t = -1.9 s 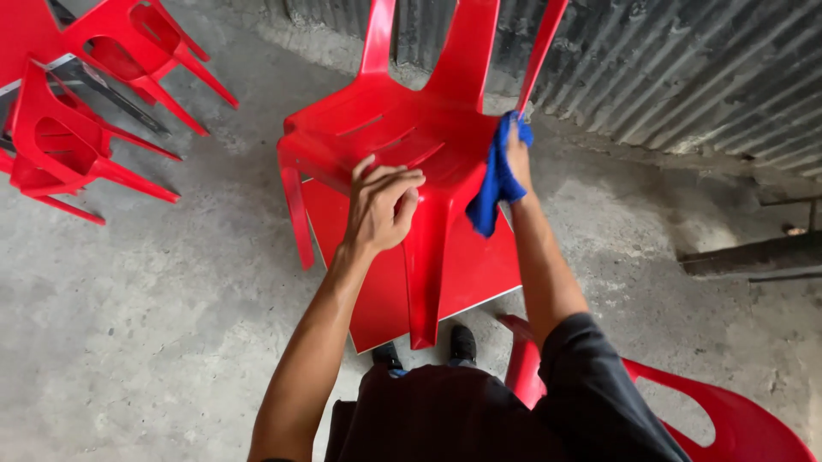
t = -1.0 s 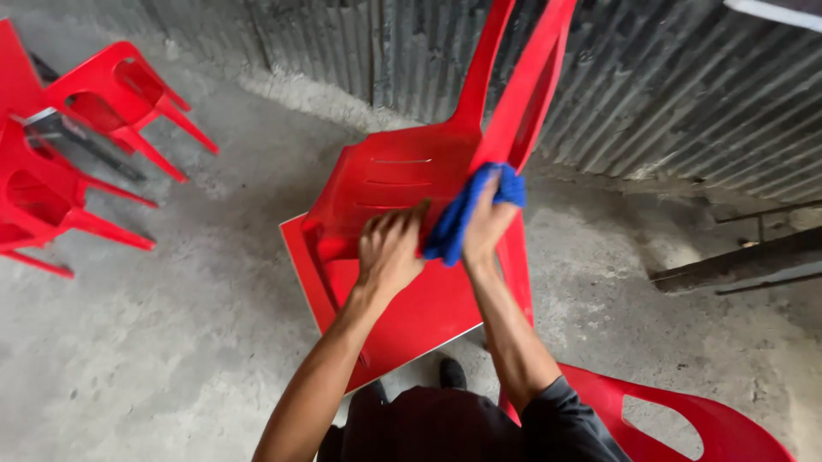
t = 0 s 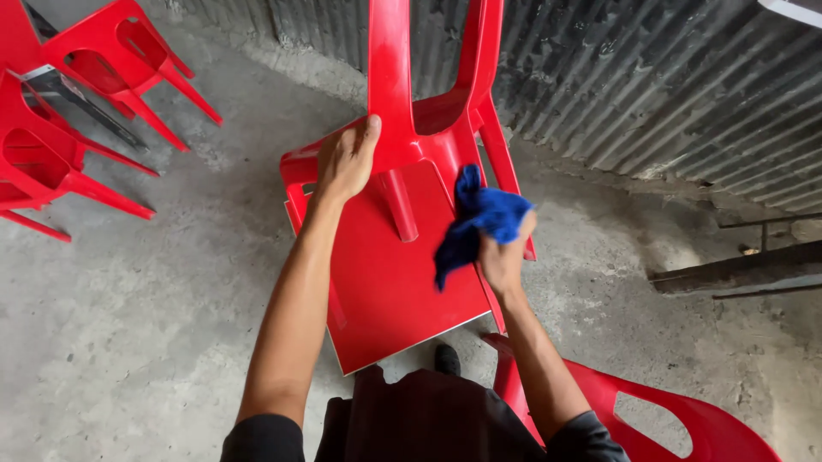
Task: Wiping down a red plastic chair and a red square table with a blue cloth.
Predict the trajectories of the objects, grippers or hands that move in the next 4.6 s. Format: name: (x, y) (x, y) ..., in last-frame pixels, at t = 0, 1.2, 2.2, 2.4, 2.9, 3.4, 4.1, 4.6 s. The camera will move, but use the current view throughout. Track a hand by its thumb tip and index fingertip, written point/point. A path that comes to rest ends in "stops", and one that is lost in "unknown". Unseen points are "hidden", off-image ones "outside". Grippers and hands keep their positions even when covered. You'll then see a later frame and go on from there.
red plastic chair: (417, 141) (409, 151) (431, 139) (433, 133) (426, 128) (428, 121) (446, 145) (419, 136)
blue cloth: (478, 221) (440, 206) (468, 191) (462, 233) (487, 298) (459, 290) (475, 309) (521, 306)
left hand: (374, 119)/(370, 151) (375, 124)/(367, 143) (395, 99)/(385, 137) (386, 92)/(382, 124) (369, 86)/(365, 117) (432, 188)/(424, 179) (454, 216)/(463, 216) (432, 208)/(441, 208)
right hand: (480, 223)/(475, 204) (409, 250)/(432, 184) (440, 212)/(468, 152) (437, 260)/(457, 211) (488, 319)/(485, 297) (467, 282)/(473, 294) (481, 313)/(485, 318) (525, 315)/(509, 306)

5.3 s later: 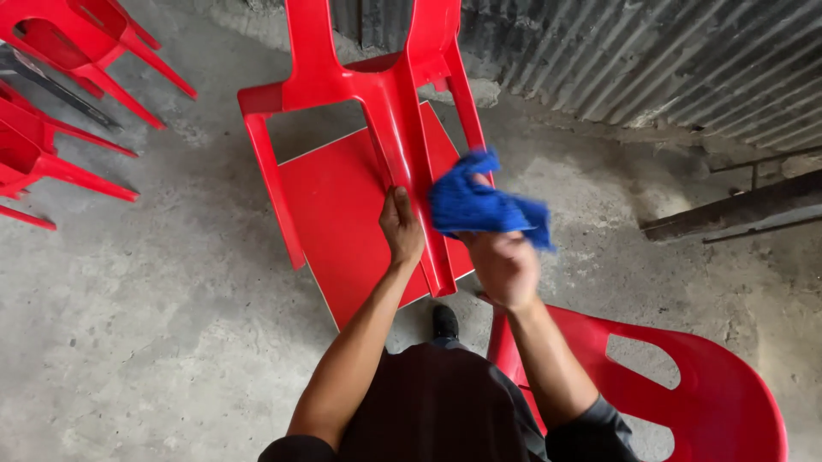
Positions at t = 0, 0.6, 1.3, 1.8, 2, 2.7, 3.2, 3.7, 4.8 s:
red plastic chair: (372, 83) (351, 94) (360, 94) (375, 108) (371, 99) (347, 103) (385, 104) (417, 160) (437, 212)
blue cloth: (478, 205) (391, 132) (404, 131) (368, 179) (385, 215) (416, 235) (465, 149) (362, 73) (513, 154)
left hand: (401, 190)/(412, 196) (386, 212)/(395, 216) (390, 191)/(371, 196) (333, 89)/(288, 71) (330, 81)/(287, 62) (279, 74)/(232, 51) (342, 88)/(296, 72) (413, 129)/(374, 91) (423, 206)/(423, 160)
right hand: (495, 238)/(474, 185) (389, 177)/(388, 134) (397, 147)/(396, 136) (419, 139)/(392, 141) (421, 182)/(382, 192) (416, 256)/(423, 231) (448, 166)/(449, 149) (377, 91)/(364, 47) (447, 176)/(452, 152)

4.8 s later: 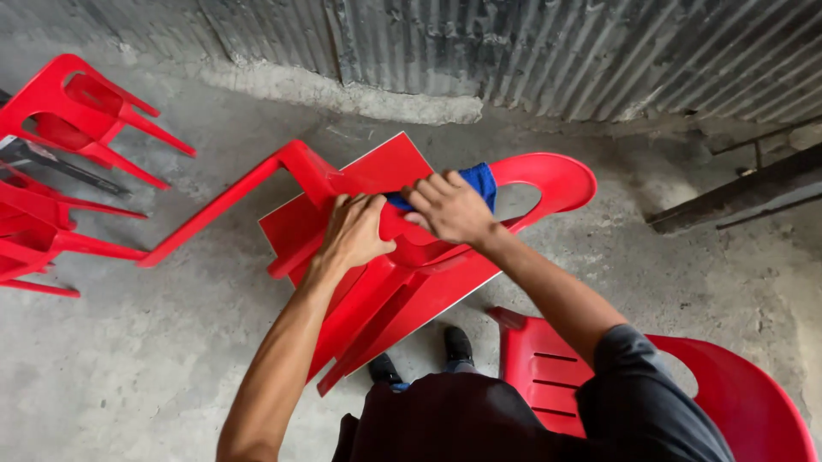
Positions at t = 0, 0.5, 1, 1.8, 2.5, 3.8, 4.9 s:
red plastic chair: (405, 250) (385, 275) (391, 279) (385, 281) (363, 286) (335, 158) (366, 149)
blue cloth: (469, 186) (506, 236) (484, 216) (502, 215) (492, 237) (520, 25) outside
left hand: (392, 244)/(386, 200) (368, 247)/(372, 205) (379, 244)/(392, 209) (370, 239)/(376, 204) (402, 201)/(397, 171) outside (337, 116)/(338, 124)
right hand: (407, 217)/(410, 191) (506, 191)/(517, 194) (482, 249)/(483, 211) (501, 184)/(522, 183) (505, 220)/(514, 228) outside outside

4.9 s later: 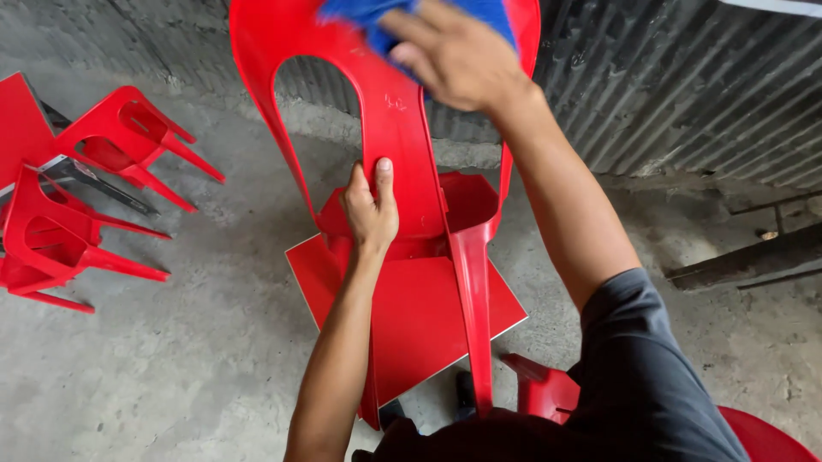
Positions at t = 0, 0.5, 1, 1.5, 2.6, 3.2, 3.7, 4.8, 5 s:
red plastic chair: (408, 193) (410, 208) (401, 205) (394, 252) (389, 232) (391, 267) (385, 255) (388, 242) (395, 238)
blue cloth: (398, 19) (497, 198) (495, 113) (355, 146) (387, 262) (345, 192) (440, 287) (482, 391) (463, 315)
left hand: (386, 161)/(384, 167) (386, 158)/(382, 170) (369, 171)/(370, 172) (347, 205)/(358, 208) (349, 221)/(344, 210) (352, 221)/(348, 212) (354, 222)/(343, 211) (458, 345)/(438, 321) (458, 347)/(443, 323)
right hand: (397, 54)/(389, 20) (486, 207)/(513, 173) (509, 106)/(499, 92) (349, 175)/(352, 145) (387, 297)/(375, 275) (349, 210)/(339, 183) (461, 331)/(456, 323) (504, 451)/(491, 413) (468, 354)/(456, 314)

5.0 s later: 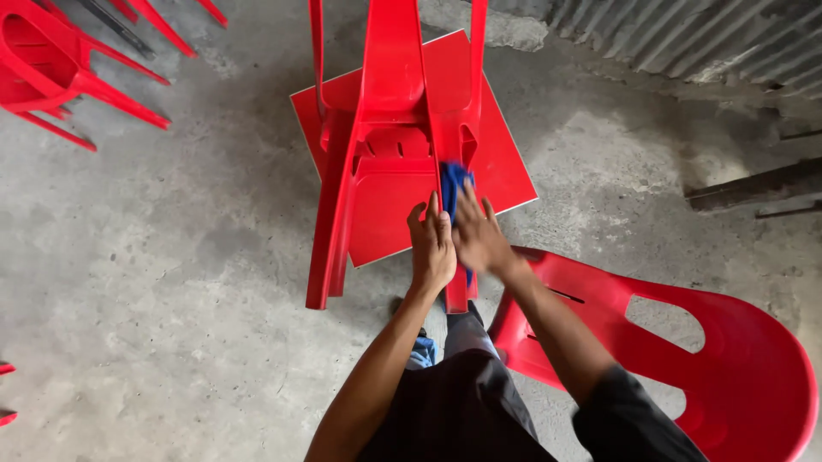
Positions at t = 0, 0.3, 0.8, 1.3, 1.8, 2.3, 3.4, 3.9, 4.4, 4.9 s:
red plastic chair: (394, 109) (398, 109) (398, 104) (396, 113) (389, 114) (390, 118) (361, 119) (367, 121) (367, 116) (352, 116)
blue cloth: (453, 190) (458, 142) (468, 174) (464, 201) (462, 245) (457, 292) (403, 136) (418, 180) (421, 152) (388, 114)
left hand: (443, 216)/(432, 195) (452, 215)/(435, 194) (451, 217)/(429, 191) (451, 216)/(417, 190) (445, 203)/(418, 178) (441, 203)/(417, 181) (412, 211)/(415, 218) (438, 238)/(417, 213) (428, 200)/(391, 178) (433, 191)/(397, 166)
right hand: (453, 228)/(446, 190) (450, 165)/(459, 142) (464, 132)/(431, 134) (459, 162)/(431, 170) (453, 248)/(453, 237) (458, 291)/(461, 278) (398, 140)/(405, 114) (403, 212)/(414, 177) (397, 188)/(409, 152) (378, 110)/(393, 95)

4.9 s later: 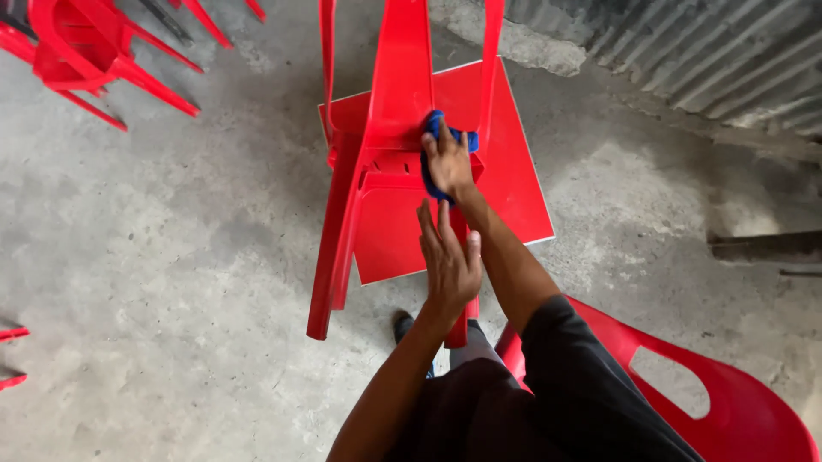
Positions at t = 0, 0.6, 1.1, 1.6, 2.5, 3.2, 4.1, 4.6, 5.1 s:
red plastic chair: (398, 135) (414, 128) (407, 131) (411, 126) (429, 149) (427, 169) (423, 174) (417, 177) (417, 179)
blue cloth: (437, 139) (469, 173) (469, 222) (462, 186) (455, 270) (473, 216) (480, 238) (498, 260) (539, 210)
left hand: (478, 234)/(444, 203) (482, 238)/(467, 204) (488, 223)/(456, 192) (488, 219)/(462, 188) (448, 244)/(434, 233) (414, 297)/(412, 271) (370, 293)/(378, 264) (445, 268)/(454, 230) (433, 270)/(443, 247)
right hand: (427, 134)/(444, 119) (455, 199)/(480, 170) (487, 219)/(453, 197) (475, 185)/(447, 186) (448, 253)/(451, 249) (483, 228)/(505, 193) (489, 228)/(486, 235) (521, 242)/(513, 260) (534, 217)/(536, 188)

